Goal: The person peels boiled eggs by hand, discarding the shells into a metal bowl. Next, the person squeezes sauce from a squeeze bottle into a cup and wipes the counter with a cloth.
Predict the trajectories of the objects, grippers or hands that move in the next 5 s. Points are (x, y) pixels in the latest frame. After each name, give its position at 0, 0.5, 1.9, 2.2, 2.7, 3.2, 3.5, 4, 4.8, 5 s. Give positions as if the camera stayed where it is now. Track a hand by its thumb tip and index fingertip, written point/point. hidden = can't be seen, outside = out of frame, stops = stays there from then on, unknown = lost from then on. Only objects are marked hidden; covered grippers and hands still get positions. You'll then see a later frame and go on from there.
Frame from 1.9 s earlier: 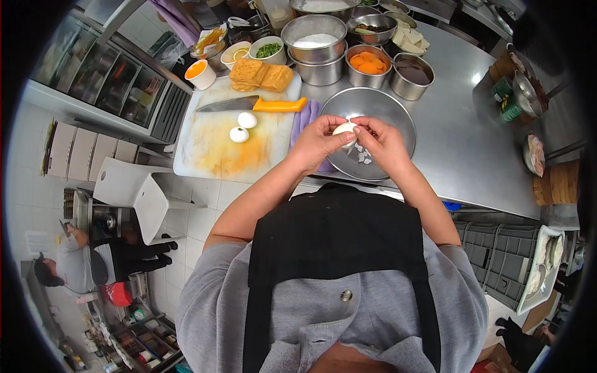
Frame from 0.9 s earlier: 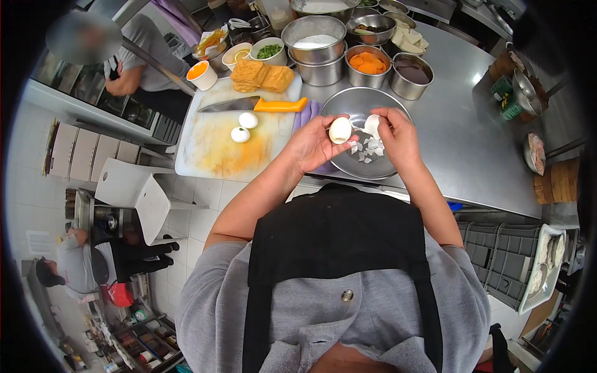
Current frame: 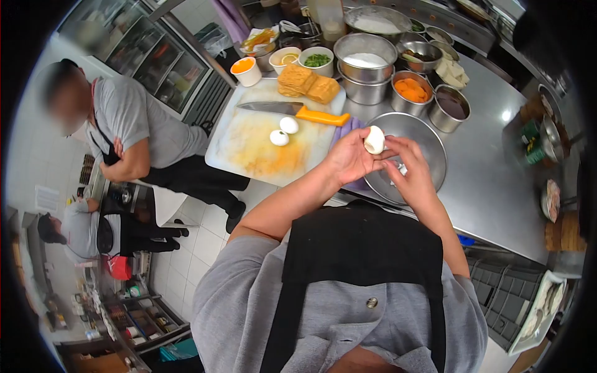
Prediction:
white boiled egg: (374, 140) (344, 110) (266, 79) (277, 81) (274, 86) stops
white boiled egg: (289, 125) (289, 125) (289, 125) (289, 125) (289, 125) (290, 123) (310, 131) (316, 141) (314, 147) (312, 140)
left hand: (366, 126)/(386, 131) (345, 104)/(351, 98) (271, 81)/(262, 69) (280, 86)/(275, 67) (265, 87)/(261, 69) (299, 128)/(286, 113) (317, 139)/(306, 119) (309, 133)/(317, 126) (320, 151)/(311, 133) (307, 134)/(310, 128)
right hand: (388, 161)/(388, 141) (401, 159)/(400, 153) (400, 161)/(399, 158) (397, 162)/(398, 160) (398, 162)/(400, 161) (385, 158)/(388, 156) (385, 163)/(387, 161) (383, 170)/(383, 168) (382, 172)/(382, 167) (382, 168)/(381, 163)

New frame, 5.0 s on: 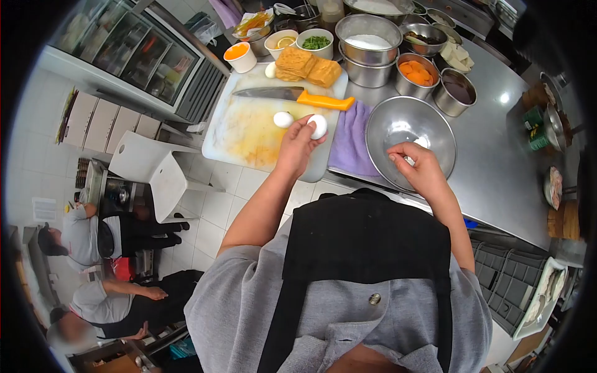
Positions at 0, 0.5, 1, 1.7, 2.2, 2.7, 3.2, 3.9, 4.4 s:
white boiled egg: (316, 126) (321, 128) (341, 125) (416, 143) (420, 143) (416, 142) (418, 144) (417, 142) (412, 147)
left hand: (312, 120)/(313, 114) (331, 131)/(317, 114) (341, 125)/(340, 116) (422, 146)/(422, 127) (427, 150)/(424, 135) (419, 139)/(420, 137) (418, 150)/(422, 128) (419, 145)/(420, 131) (415, 158)/(418, 135)
right hand: (393, 155)/(392, 150) (394, 159)/(393, 153) (395, 155)/(393, 148) (424, 154)/(427, 128) (427, 151)/(431, 131) (419, 153)/(426, 128) (425, 152)/(430, 128) (424, 145)/(425, 129) (428, 145)/(423, 135)

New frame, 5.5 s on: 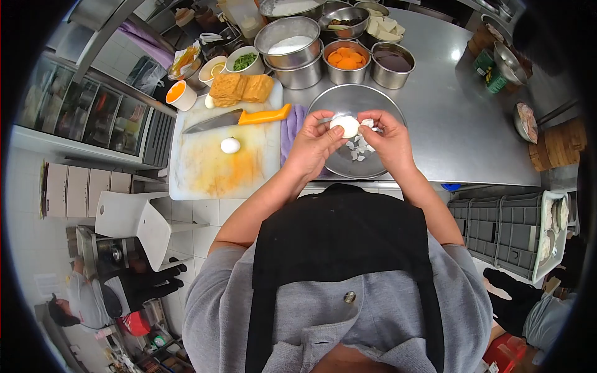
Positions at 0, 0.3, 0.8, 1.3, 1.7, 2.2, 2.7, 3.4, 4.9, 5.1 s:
white boiled egg: (344, 126) (347, 128) (351, 135) (353, 139) (352, 136) (348, 129) (354, 136) (355, 138) (355, 131) (356, 131)
left hand: (340, 127)/(336, 114) (343, 127)/(341, 114) (348, 136)/(349, 117) (346, 135)/(349, 121) (345, 127)/(351, 119) (355, 133)/(353, 114) (358, 142)/(357, 119) (363, 149)/(351, 123) (357, 136)/(354, 120) (354, 131)/(355, 116)

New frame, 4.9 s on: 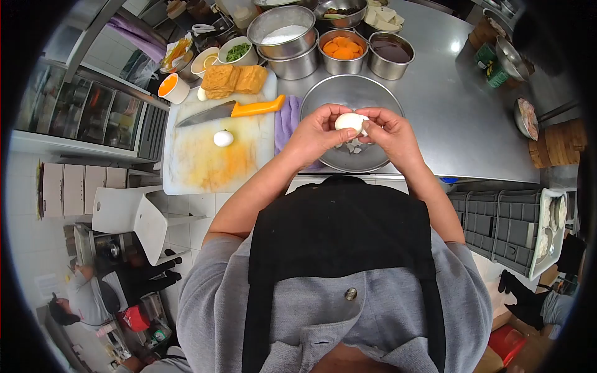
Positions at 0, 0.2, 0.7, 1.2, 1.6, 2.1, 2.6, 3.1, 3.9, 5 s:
white boiled egg: (351, 124) (352, 124) (352, 131) (352, 134) (351, 137) (340, 136) (339, 141) (320, 136) (194, 92) (191, 95)
white boiled egg: (223, 138) (223, 138) (223, 138) (223, 138) (223, 138) (223, 138) (223, 138) (223, 138) (223, 138) (239, 140)
left hand: (353, 129)/(350, 111) (350, 124)/(351, 107) (350, 118)/(350, 118) (349, 120)/(351, 120) (342, 123)/(362, 116) (329, 117)/(355, 113) (337, 119)/(358, 119) (316, 113)/(341, 104) (198, 85)/(189, 82) (251, 146)/(235, 126)
right hand: (365, 120)/(356, 109) (368, 120)/(360, 110) (355, 137)/(356, 116) (362, 137)/(359, 118) (378, 123)/(375, 114) (361, 145)/(362, 128) (370, 132)/(371, 128) (370, 124)/(369, 123) (357, 141)/(353, 130) (337, 133)/(336, 128)

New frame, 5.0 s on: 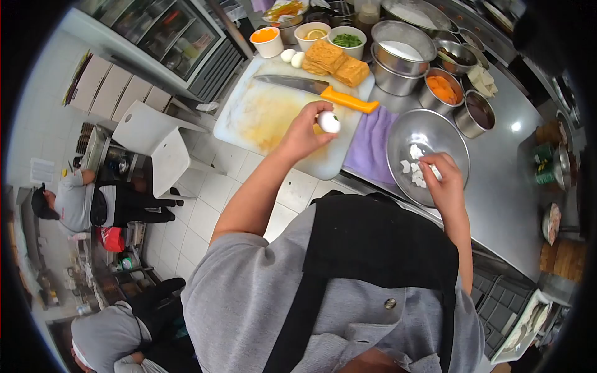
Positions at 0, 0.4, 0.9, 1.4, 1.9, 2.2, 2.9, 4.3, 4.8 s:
white boiled egg: (328, 122) (392, 145) (399, 148) (329, 120) (320, 128) (324, 124) (330, 131) (339, 133) (363, 130)
left hand: (335, 134)/(329, 107) (391, 158)/(399, 126) (400, 161)/(406, 130) (339, 124)/(329, 103) (320, 124)/(321, 115) (328, 131)/(323, 109) (340, 132)/(337, 118) (346, 141)/(339, 119) (358, 122)/(366, 117)
right hand: (423, 163)/(424, 159) (403, 152)/(405, 140) (411, 159)/(414, 155) (433, 168)/(434, 166) (434, 159)/(434, 156) (428, 158)/(430, 157) (425, 165)/(425, 162) (420, 173)/(420, 168) (421, 170)/(422, 164)

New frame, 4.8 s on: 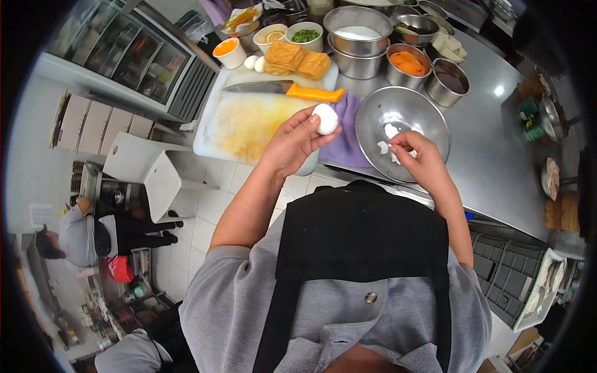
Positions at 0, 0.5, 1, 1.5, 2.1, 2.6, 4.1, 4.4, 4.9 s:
white boiled egg: (325, 118) (397, 134) (411, 143) (415, 144) (411, 141) (409, 146) (406, 143) stops
left hand: (316, 112)/(327, 106) (394, 123)/(406, 119) (412, 134)/(419, 131) (418, 137)/(424, 129) (416, 156)/(419, 129) (416, 160)/(415, 132) (415, 158)/(405, 130) (415, 158)/(406, 130) (410, 156)/(404, 126)
right hand: (394, 146)/(394, 141) (400, 142)/(407, 125) (412, 153)/(420, 138) (419, 153)/(425, 138) (416, 147)/(419, 135) (416, 149)/(418, 136) (421, 141)/(417, 132) (425, 142)/(421, 134) (418, 145)/(420, 142)

